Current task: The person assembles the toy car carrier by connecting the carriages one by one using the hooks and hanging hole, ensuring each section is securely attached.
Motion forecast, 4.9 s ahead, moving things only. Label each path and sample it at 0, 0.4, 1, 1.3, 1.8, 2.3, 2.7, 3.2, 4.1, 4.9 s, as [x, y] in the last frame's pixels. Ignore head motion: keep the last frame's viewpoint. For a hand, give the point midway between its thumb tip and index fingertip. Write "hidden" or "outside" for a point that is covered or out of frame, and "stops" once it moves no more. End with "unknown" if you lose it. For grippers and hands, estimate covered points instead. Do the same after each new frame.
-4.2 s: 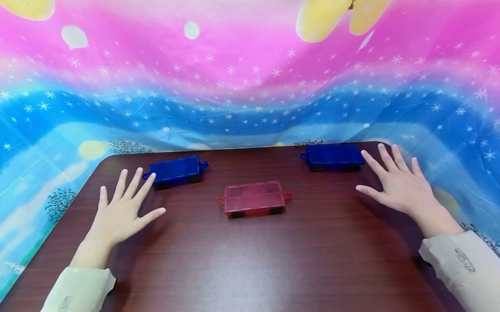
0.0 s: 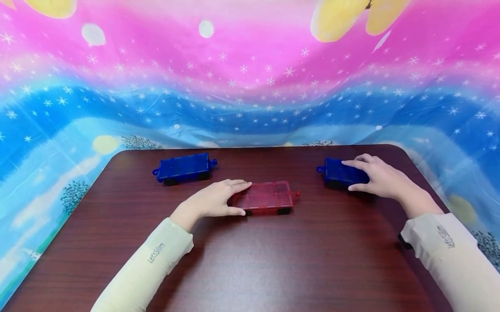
blue toy carriage: [352, 174] [353, 178] [348, 183] [343, 186] [335, 190] [333, 194] stops
right hand: [348, 176] [350, 180] [345, 186] [341, 189] [333, 193] [330, 197] [330, 199] [331, 198] [310, 187] [285, 187]

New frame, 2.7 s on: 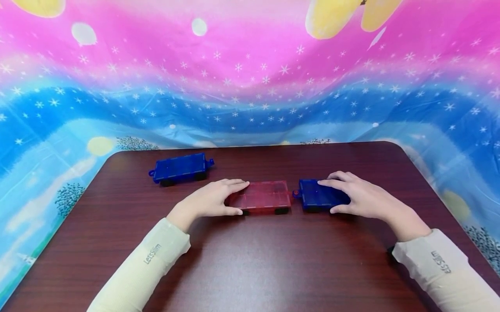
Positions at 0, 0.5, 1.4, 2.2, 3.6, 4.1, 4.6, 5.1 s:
left hand: [248, 198] [248, 198] [213, 194] [173, 177] [183, 167] [183, 170] [184, 172] [183, 177]
right hand: [328, 197] [329, 196] [308, 186] [283, 186] [265, 200] stops

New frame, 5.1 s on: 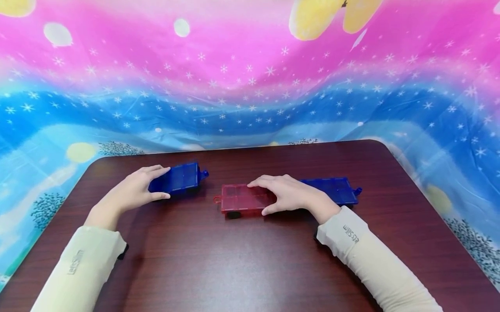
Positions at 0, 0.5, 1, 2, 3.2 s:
blue toy carriage: [172, 180] [170, 189] [167, 198] hidden [179, 204]
left hand: [170, 182] [168, 192] [164, 203] unknown

